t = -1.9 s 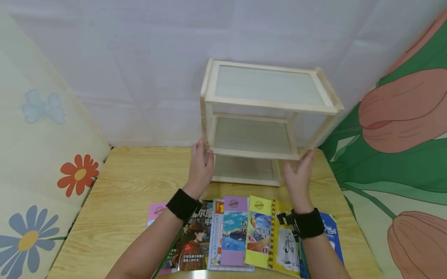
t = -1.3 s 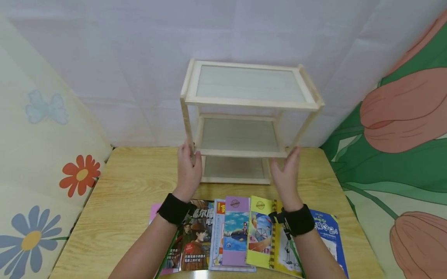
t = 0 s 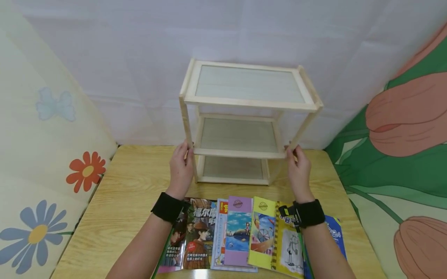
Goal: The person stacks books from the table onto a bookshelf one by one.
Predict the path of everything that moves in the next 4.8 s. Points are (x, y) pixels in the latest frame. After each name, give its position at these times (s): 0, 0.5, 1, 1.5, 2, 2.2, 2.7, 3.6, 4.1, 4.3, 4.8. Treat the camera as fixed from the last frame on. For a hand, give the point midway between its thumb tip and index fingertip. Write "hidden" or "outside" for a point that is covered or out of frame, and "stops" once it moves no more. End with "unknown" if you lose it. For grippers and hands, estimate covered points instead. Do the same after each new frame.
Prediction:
purple book with sky picture: (238, 231) (238, 231) (238, 231) (238, 231) (238, 231) (238, 231) (238, 231) (238, 230) (237, 231) (235, 231) (229, 231)
left hand: (185, 145) (186, 144) (186, 145) (184, 151) (203, 189) (211, 211) (212, 216) unknown
right hand: (282, 146) (281, 145) (280, 146) (280, 156) (239, 208) (219, 234) (213, 253) (214, 252) (215, 251) (214, 250) (210, 255)

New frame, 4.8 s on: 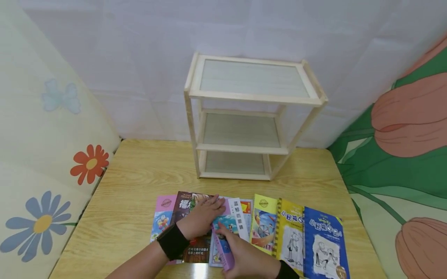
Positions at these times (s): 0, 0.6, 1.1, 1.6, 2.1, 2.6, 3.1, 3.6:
purple book with sky picture: (231, 227) (229, 227) (225, 223) (230, 212) (242, 181) (261, 149) (269, 108) (260, 101)
left hand: (213, 217) (209, 222) (204, 220) (209, 208) (222, 180) (236, 158) (247, 121) (241, 109)
right hand: (212, 250) (213, 252) (221, 240) (234, 220) (257, 187) (277, 156) (288, 119) (278, 106)

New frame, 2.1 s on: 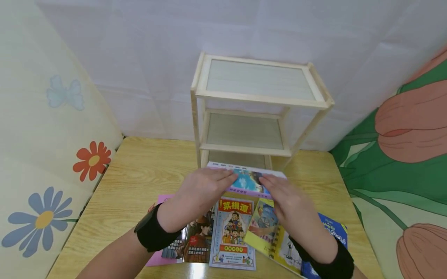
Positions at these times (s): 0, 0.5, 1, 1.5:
purple book with sky picture: (247, 181) (268, 150) (276, 110) (267, 102)
left hand: (227, 181) (242, 158) (254, 122) (248, 110)
right hand: (261, 188) (285, 157) (296, 121) (285, 108)

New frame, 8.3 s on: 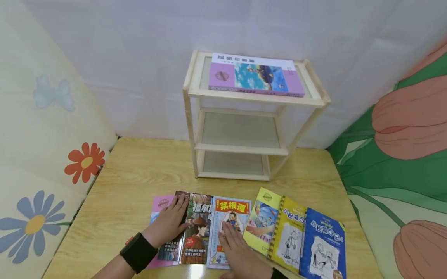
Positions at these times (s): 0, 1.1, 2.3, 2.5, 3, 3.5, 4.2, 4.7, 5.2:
light blue cartoon book with red and yellow title: (230, 231) (230, 231) (222, 224) (222, 225) (223, 220) (225, 214) (226, 212) (231, 196) (246, 168)
left hand: (183, 212) (181, 214) (188, 207) (193, 209) (193, 213) (191, 209) (196, 211) (202, 202) (216, 175)
right hand: (211, 257) (211, 253) (217, 238) (219, 237) (220, 232) (235, 224) (238, 224) (253, 206) (270, 183)

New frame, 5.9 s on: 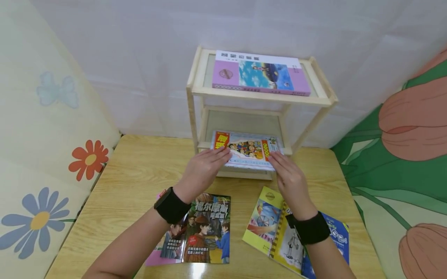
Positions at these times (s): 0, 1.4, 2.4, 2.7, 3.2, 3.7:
light blue cartoon book with red and yellow title: (247, 151) (247, 133) (247, 130) stops
left hand: (221, 158) (227, 144) (231, 143) unknown
right hand: (267, 162) (257, 149) (255, 143) stops

